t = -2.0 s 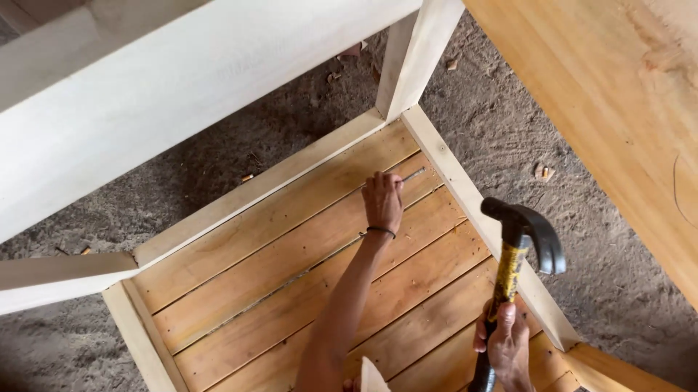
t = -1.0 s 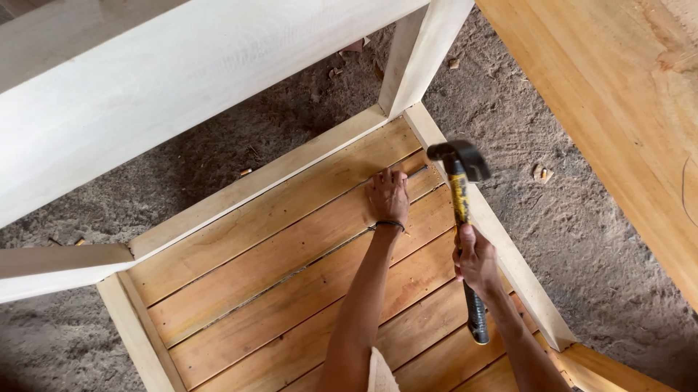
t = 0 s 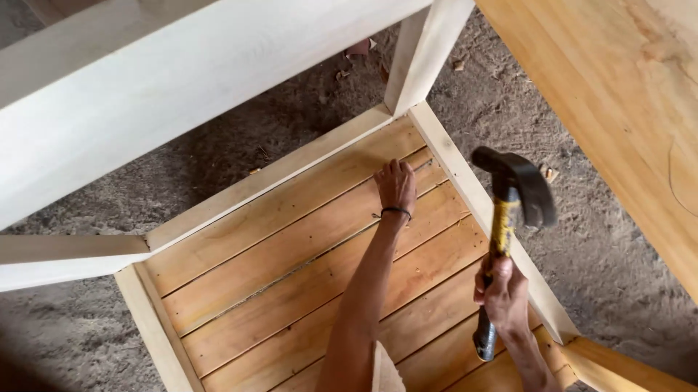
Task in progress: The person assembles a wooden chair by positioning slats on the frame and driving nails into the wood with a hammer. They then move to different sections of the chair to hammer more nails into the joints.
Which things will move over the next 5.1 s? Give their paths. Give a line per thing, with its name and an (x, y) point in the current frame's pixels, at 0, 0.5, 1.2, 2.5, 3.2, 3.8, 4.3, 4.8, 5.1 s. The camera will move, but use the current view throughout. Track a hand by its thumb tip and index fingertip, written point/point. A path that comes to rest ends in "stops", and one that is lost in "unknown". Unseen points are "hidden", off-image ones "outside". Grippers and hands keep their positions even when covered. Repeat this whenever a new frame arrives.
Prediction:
claw hammer with yellow and black handle: (501, 234) (508, 303) (481, 249) (476, 253) (493, 250) (537, 359) (524, 342) (505, 301) (541, 317)
long metal nail punch: (421, 167) (438, 207) (438, 205) (436, 207) (437, 201) (455, 243) (456, 238) (441, 242) (457, 245)
left hand: (407, 173)/(404, 172) (427, 213)/(424, 215) (429, 209)/(424, 212) (430, 211)/(426, 212) (427, 213)/(423, 213) (441, 246)/(438, 246) (443, 246)/(440, 245) (438, 245)/(434, 245) (447, 251)/(443, 250)
right hand: (507, 260)/(483, 273) (518, 326)/(489, 334) (488, 263)/(477, 285) (480, 262)/(472, 285) (502, 269)/(495, 281) (544, 385)/(509, 386) (532, 370)/(499, 370) (516, 298)/(508, 328) (555, 332)/(527, 346)

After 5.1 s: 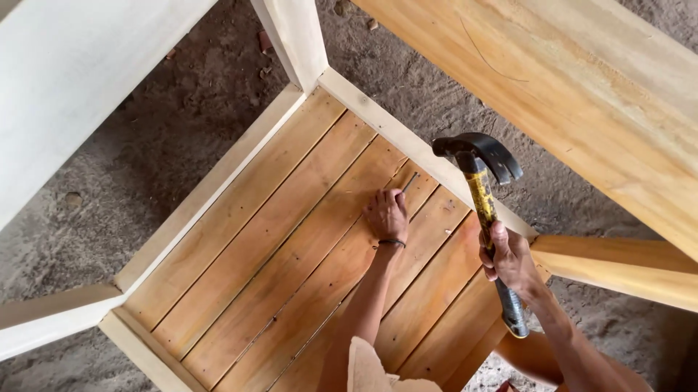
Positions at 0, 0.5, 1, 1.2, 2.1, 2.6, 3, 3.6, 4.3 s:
claw hammer with yellow and black handle: (486, 215) (482, 216) (458, 229) (477, 216) (526, 266) (542, 273) (500, 249) (501, 239) (530, 253)
long metal nail punch: (408, 183) (409, 183) (404, 193) (409, 186) (433, 205) (410, 201) (413, 207) (417, 200) (442, 209)
left hand: (401, 192)/(397, 193) (401, 191)/(397, 194) (399, 192)/(395, 196) (399, 193)/(396, 196) (423, 212)/(419, 213) (405, 214)/(402, 212) (400, 222)/(398, 220) (410, 219)/(408, 217) (430, 216)/(428, 217)
right hand: (498, 222)/(486, 246) (493, 238)/(477, 253) (465, 225)/(469, 252) (488, 234)/(478, 250) (539, 286)/(514, 298) (551, 307)/(516, 304) (505, 254)/(508, 287) (513, 246)/(516, 283) (541, 260)/(528, 286)

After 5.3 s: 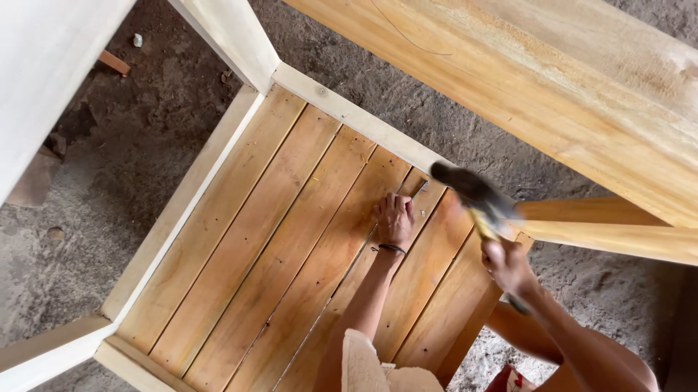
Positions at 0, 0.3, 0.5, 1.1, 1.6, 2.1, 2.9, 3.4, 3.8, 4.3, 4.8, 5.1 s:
claw hammer with yellow and black handle: (486, 231) (484, 234) (502, 230) (497, 215) (406, 235) (319, 248) (170, 302) (161, 320) (165, 320) (112, 337) (112, 326) (160, 318)
long metal nail punch: (419, 189) (417, 191) (415, 188) (413, 168) (231, 283) (168, 332) (160, 314) (167, 312) hidden hidden hidden (181, 305)
left hand: (409, 200)/(406, 202) (408, 198)/(404, 200) (406, 198)/(404, 200) (403, 181)/(398, 176) (238, 286)/(239, 285) (175, 339)/(179, 339) (180, 318)/(180, 319) (185, 314)/(186, 311) (188, 307)/(183, 306) (174, 317)/(165, 320) (186, 308)/(177, 309) (195, 308)/(193, 303)
right hand: (487, 237)/(490, 259) (497, 239)/(495, 253) (510, 247)/(498, 255) (511, 234)/(488, 255) (412, 235)/(416, 263) (322, 250)/(344, 272) (173, 304)/(204, 303) (157, 322)/(192, 320) (162, 322)/(197, 318) (124, 345)/(161, 337) (125, 333)/(160, 328) (158, 319)/(193, 312)

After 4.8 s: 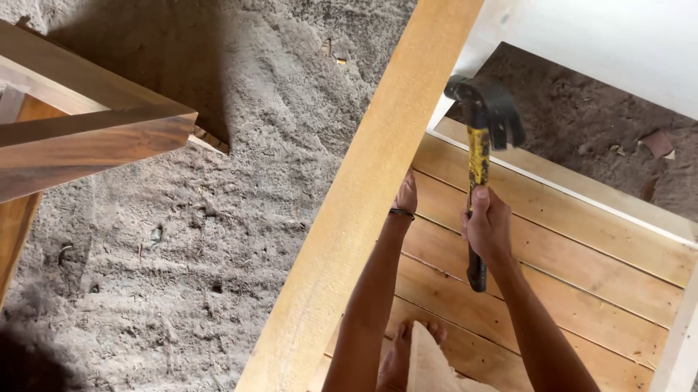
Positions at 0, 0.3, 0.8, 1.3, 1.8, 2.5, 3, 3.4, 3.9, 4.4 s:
claw hammer with yellow and black handle: (479, 172) (451, 191) (497, 246) (490, 251) (457, 227) (461, 223) (494, 248) (487, 274) (453, 273) (438, 266)
long metal nail punch: hidden (408, 166) (398, 152) (395, 188) (395, 187) (397, 181) (398, 177) (387, 229) stops
left hand: (406, 172)/(400, 160) (408, 182)/(407, 175) (397, 174)/(396, 172) (392, 206)/(391, 203) (394, 205)/(392, 200) (399, 210)/(397, 205) (397, 201)/(397, 195) (387, 249)/(384, 241) stops
right hand: (480, 191)/(468, 213) (456, 193)/(457, 222) (504, 255)/(486, 278) (497, 264)/(476, 289) (465, 239)/(452, 262) (456, 244)/(452, 244) (502, 260)/(481, 283) (495, 283)/(478, 309) (460, 283)/(457, 307) (447, 271)/(450, 295)

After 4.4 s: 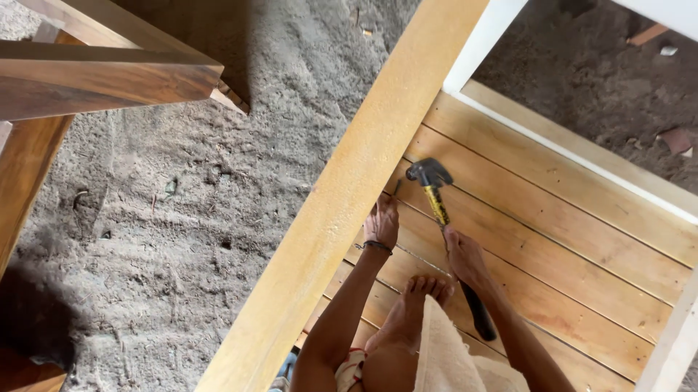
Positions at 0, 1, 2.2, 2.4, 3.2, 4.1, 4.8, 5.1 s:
claw hammer with yellow and black handle: (443, 220) (495, 228) (543, 224) (543, 222) (484, 194) (409, 188) (438, 222) (393, 214)
long metal nail punch: (396, 188) (396, 173) (446, 183) (408, 200) (351, 231) hidden hidden hidden
left hand: (395, 204)/(395, 196) (393, 190)/(391, 185) (437, 198)/(436, 192) (405, 214)/(403, 209) (350, 247)/(347, 242) (365, 245)/(359, 238) stops
right hand: (451, 224)/(452, 248) (502, 243)/(485, 266) (543, 233)/(569, 263) (546, 231)/(575, 246) (489, 199)/(511, 217) (408, 190)/(418, 212) (383, 186)/(404, 204) (394, 217)/(411, 230)

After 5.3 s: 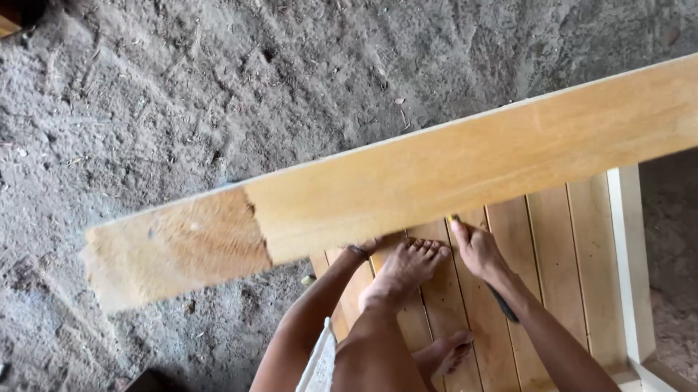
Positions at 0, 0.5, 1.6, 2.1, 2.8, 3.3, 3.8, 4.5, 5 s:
claw hammer with yellow and black handle: (458, 225) (465, 229) (521, 224) (496, 200) (503, 217) (530, 229) (519, 218) (494, 216) (500, 223)
left hand: (383, 221)/(381, 210) (385, 221)/(383, 211) (409, 189)/(406, 179) (396, 201)/(393, 195) (410, 195)/(406, 184) (424, 185)/(419, 172) (425, 188)/(419, 173) (427, 188)/(419, 171) (427, 186)/(428, 172)
right hand: (457, 223)/(460, 240) (465, 225)/(469, 249) (531, 228)/(512, 252) (497, 203)/(497, 235) (509, 215)/(506, 250) (540, 234)/(519, 260) (526, 227)/(504, 250) (507, 219)/(492, 244) (504, 228)/(492, 253)

